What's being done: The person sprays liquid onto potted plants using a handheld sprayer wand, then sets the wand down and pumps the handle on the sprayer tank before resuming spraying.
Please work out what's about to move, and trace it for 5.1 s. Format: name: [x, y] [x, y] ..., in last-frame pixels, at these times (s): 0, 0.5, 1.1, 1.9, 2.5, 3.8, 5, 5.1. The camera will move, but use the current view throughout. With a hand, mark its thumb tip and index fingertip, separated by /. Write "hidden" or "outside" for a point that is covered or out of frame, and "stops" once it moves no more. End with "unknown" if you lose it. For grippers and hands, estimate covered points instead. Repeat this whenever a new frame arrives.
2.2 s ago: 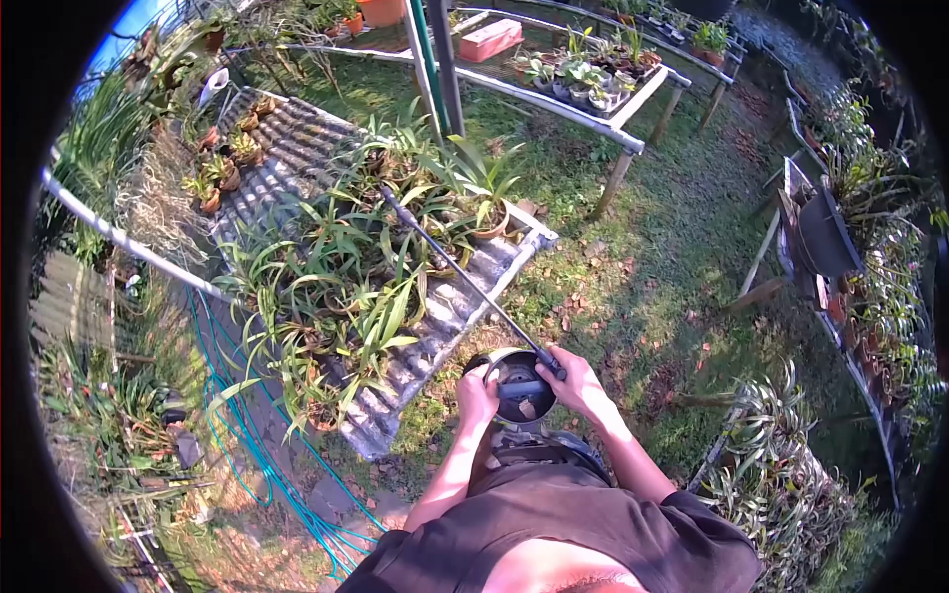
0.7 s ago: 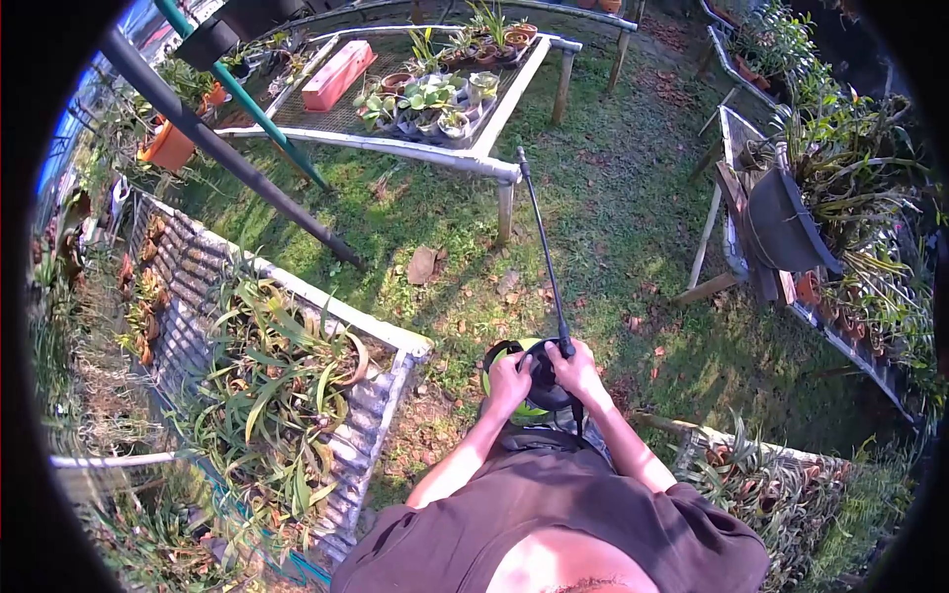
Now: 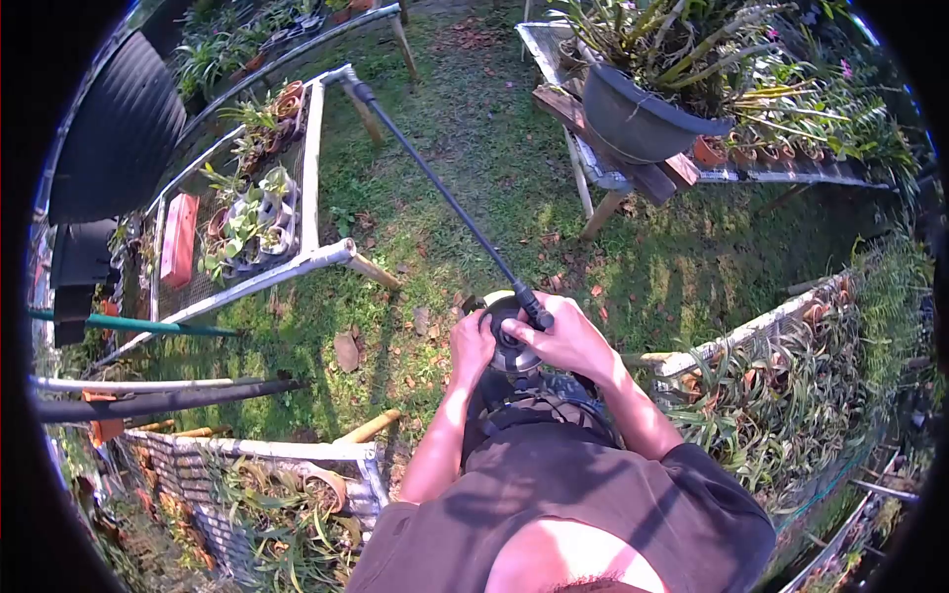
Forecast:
green sprayer tank with black pump top: [507, 334] [530, 317] [573, 349] [694, 313] [724, 255] [789, 244] [828, 224] [828, 226]
black spray wand: [452, 205] [498, 204] [647, 277] [773, 256] [776, 222] [816, 218] [846, 200] [846, 203]
left hand: [488, 317]/[489, 312] [511, 318]/[518, 302] [551, 347]/[564, 335] [669, 310]/[672, 299] [697, 264]/[700, 254] [777, 252]/[776, 237] [816, 232]/[811, 223] [818, 234]/[811, 222]
right hand: [510, 329]/[524, 326] [520, 323]/[528, 317] [597, 346]/[597, 359] [731, 313]/[729, 326] [753, 241]/[755, 253] [802, 235]/[799, 244] [842, 219]/[839, 223] [840, 219]/[841, 226]

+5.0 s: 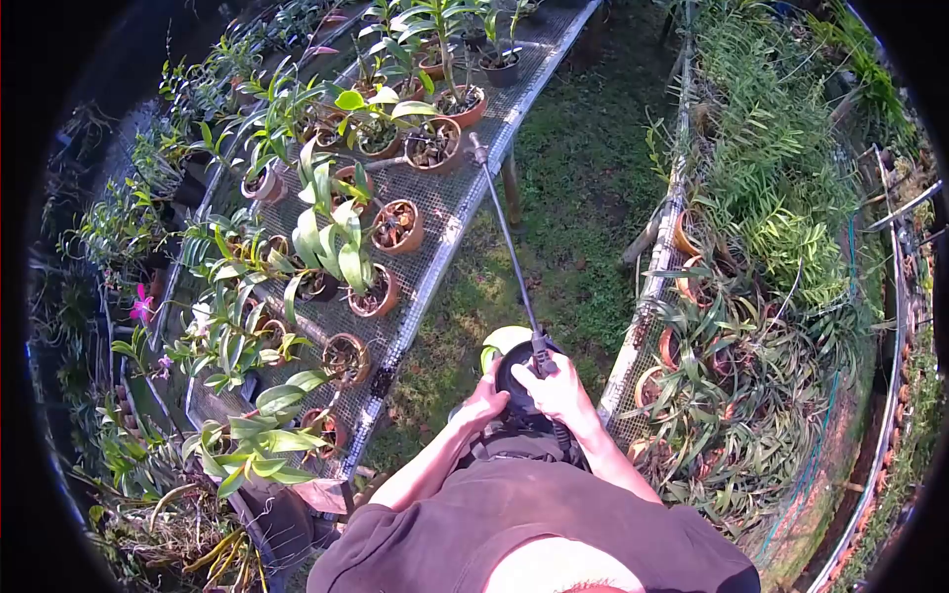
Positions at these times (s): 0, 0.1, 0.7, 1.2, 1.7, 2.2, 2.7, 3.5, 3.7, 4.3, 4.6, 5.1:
green sprayer tank with black pump top: [517, 365] [524, 355] [563, 261] [539, 239] [554, 212] [565, 184] [595, 155] [599, 105] [602, 101] [608, 62] stops
black spray wand: [513, 259] [529, 242] [530, 170] [511, 157] [543, 114] [524, 106] [577, 87] [611, 43] [609, 48] [606, 6] [603, 5] [601, 20]
left hand: [510, 396]/[503, 359] [520, 384]/[505, 349] [554, 294]/[550, 272] [541, 261]/[539, 242] [547, 242]/[544, 226] [560, 215]/[559, 209] [592, 173]/[586, 166] [592, 121]/[595, 120] [593, 110]/[596, 111] [600, 82]/[601, 84] [609, 71]/[600, 73] [606, 65]/[604, 66]
right hand: [518, 372]/[525, 369] [527, 344]/[541, 350] [557, 266]/[570, 273] [547, 226]/[559, 230] [552, 174]/[567, 183] [568, 156]/[578, 165] [596, 141]/[607, 147] [607, 77]/[617, 82] [603, 80]/[612, 84] [615, 30]/[624, 37] [614, 29]/[622, 34] [606, 41]/[610, 45]

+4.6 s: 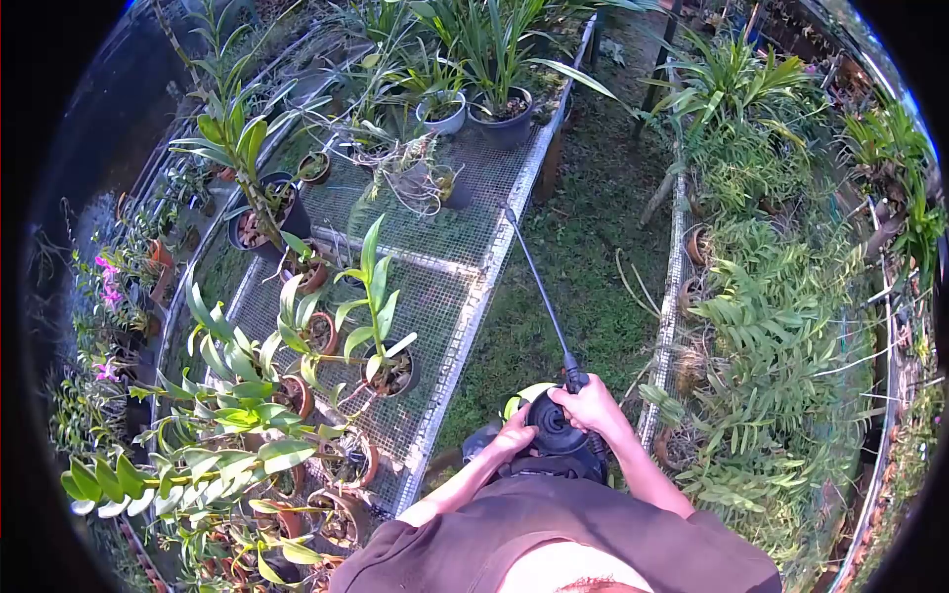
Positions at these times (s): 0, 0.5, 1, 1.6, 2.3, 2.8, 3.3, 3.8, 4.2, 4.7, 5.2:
green sprayer tank with black pump top: [549, 418] [552, 373] [547, 294] [550, 278] [565, 223] [558, 224] [584, 209] [596, 182] [587, 172] [571, 168] [568, 166]
black spray wand: [543, 296] [545, 270] [539, 182] [559, 186] [566, 132] [563, 155] [628, 91] [628, 34] [628, 12] [594, 13] [607, 18]
left hand: [541, 430]/[532, 401] [542, 386]/[544, 366] [544, 325]/[557, 294] [553, 296]/[552, 277] [565, 249]/[570, 228] [564, 237]/[567, 225] [580, 214]/[574, 204] [590, 189]/[582, 177] [578, 180]/[571, 168] [559, 177]/[544, 163] [562, 192]/[553, 165]
right hand: [552, 391]/[566, 405] [546, 342]/[552, 352] [549, 260]/[559, 274] [558, 250]/[565, 258] [576, 190]/[586, 203] [570, 205]/[576, 216] [626, 143]/[635, 157] [623, 71]/[632, 91] [623, 39]/[632, 61] [603, 48]/[617, 66] [614, 60]/[624, 76]

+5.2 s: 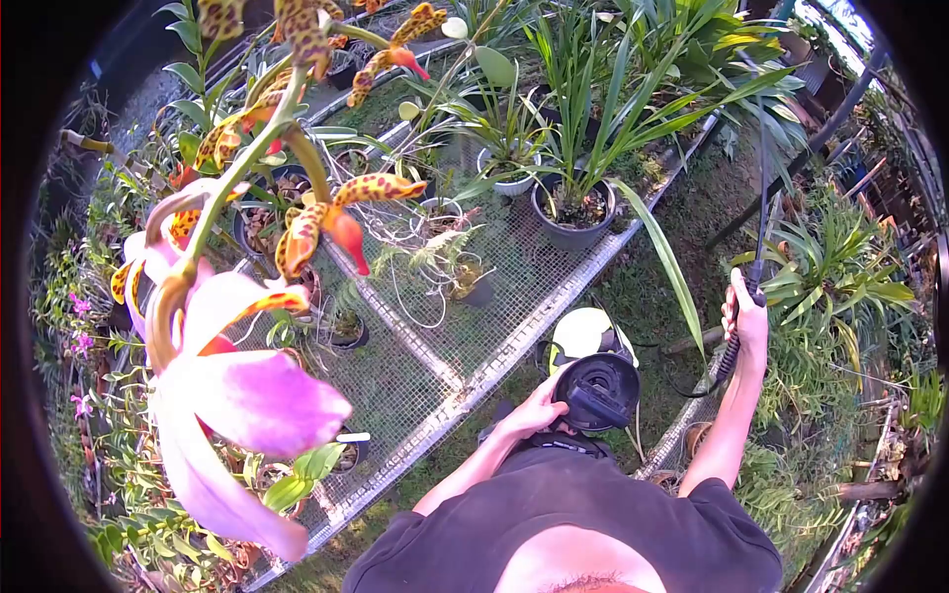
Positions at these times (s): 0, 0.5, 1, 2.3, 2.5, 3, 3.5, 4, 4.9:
green sprayer tank with black pump top: [595, 377] [577, 383] [550, 398] [596, 339] [611, 325] [644, 300] [644, 297] [621, 284] [660, 271]
black spray wand: [764, 200] [778, 215] [629, 81] [703, 89] [713, 96] [761, 140] [739, 127] [731, 91] [780, 108]
left hand: [567, 411]/[580, 362] [551, 420]/[557, 375] [519, 419]/[520, 370] [569, 366]/[578, 313] [585, 355]/[597, 301] [617, 324]/[626, 272] [622, 322]/[626, 270] [606, 310]/[602, 260] [646, 293]/[636, 243]
right hand: [736, 270]/[732, 300] [721, 318]/[714, 324] [644, 249]/[651, 285] [708, 151]/[720, 186] [708, 158]/[721, 194] [728, 181]/[731, 214] [723, 190]/[730, 227] [707, 162]/[712, 199] [754, 161]/[753, 191]

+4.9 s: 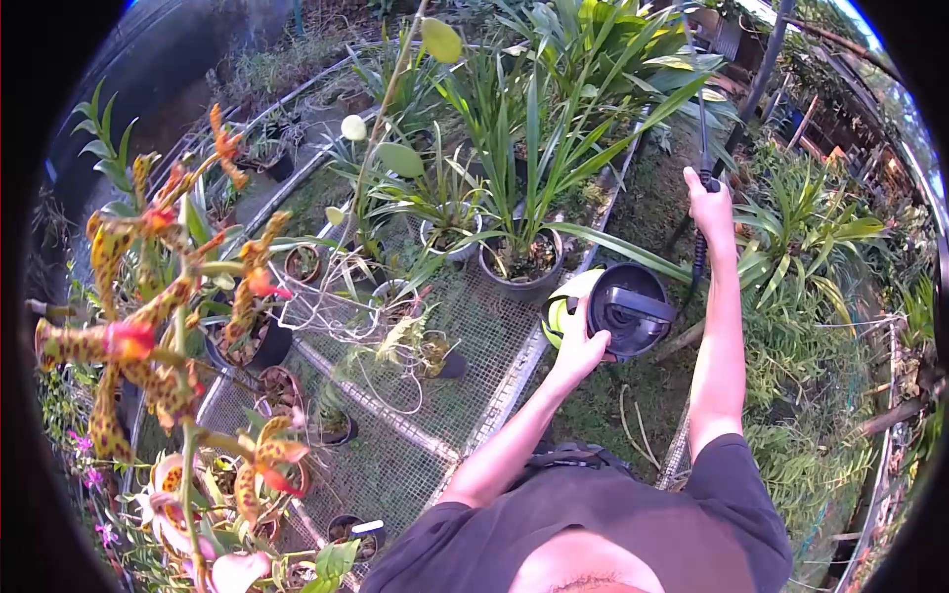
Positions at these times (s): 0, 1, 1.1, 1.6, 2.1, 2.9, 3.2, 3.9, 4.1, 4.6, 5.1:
green sprayer tank with black pump top: [615, 310] [654, 225] [655, 220] [687, 205] [718, 200] [705, 219] [684, 311] [657, 272] [671, 240] [687, 197] [680, 234]
black spray wand: [700, 104] [700, 61] [713, 55] outside [810, 24] [747, 76] [744, 161] [680, 104] [691, 107] [704, 123] [720, 182]
left hand: [607, 336]/[586, 289] [644, 244]/[630, 201] [644, 240]/[628, 196] [672, 206]/[667, 173] [708, 200]/[699, 174] [702, 222]/[681, 196] [686, 295]/[662, 257] [656, 265]/[639, 247] [666, 235]/[651, 218] [681, 197]/[673, 181] [670, 237]/[664, 214]
right hand: [686, 169]/[692, 198] [688, 91]/[697, 111] [699, 92]/[704, 110] [750, 44]/[748, 66] [778, 50]/[776, 70] [741, 103]/[741, 123] [715, 156]/[708, 178] [669, 162]/[666, 186] [686, 155]/[682, 172] [707, 161]/[710, 182] [713, 226]/[711, 248]

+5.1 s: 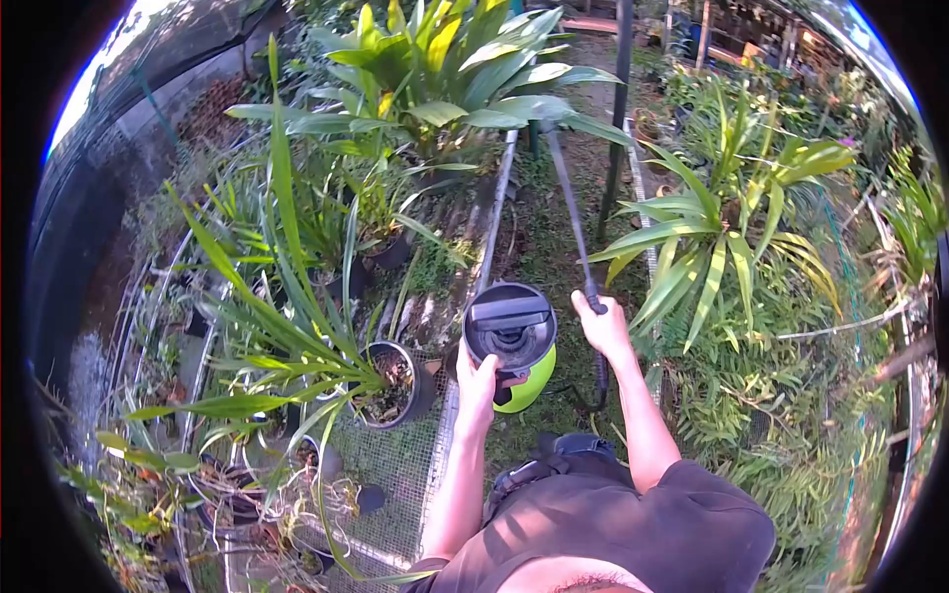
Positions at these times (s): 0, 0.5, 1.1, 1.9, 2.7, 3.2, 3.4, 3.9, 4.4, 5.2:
green sprayer tank with black pump top: [513, 344] [539, 327] [549, 338] [502, 292] [575, 157] [564, 23] [563, 12] [560, 2] [560, 1] [551, 144]
black spray wand: [572, 216] [595, 198] [583, 187] [522, 144] [610, 7] outside outside outside outside [552, 36]
left hand: [495, 360]/[484, 324] [533, 365]/[502, 318] [544, 381]/[521, 329] [509, 335]/[473, 288] [572, 174]/[557, 137] outside outside outside outside [523, 151]/[534, 130]
right hand: [574, 294]/[584, 318] [590, 293]/[598, 316] [592, 296]/[605, 323] [552, 229]/[577, 255] [612, 74]/[615, 93] outside outside outside outside [572, 105]/[584, 118]

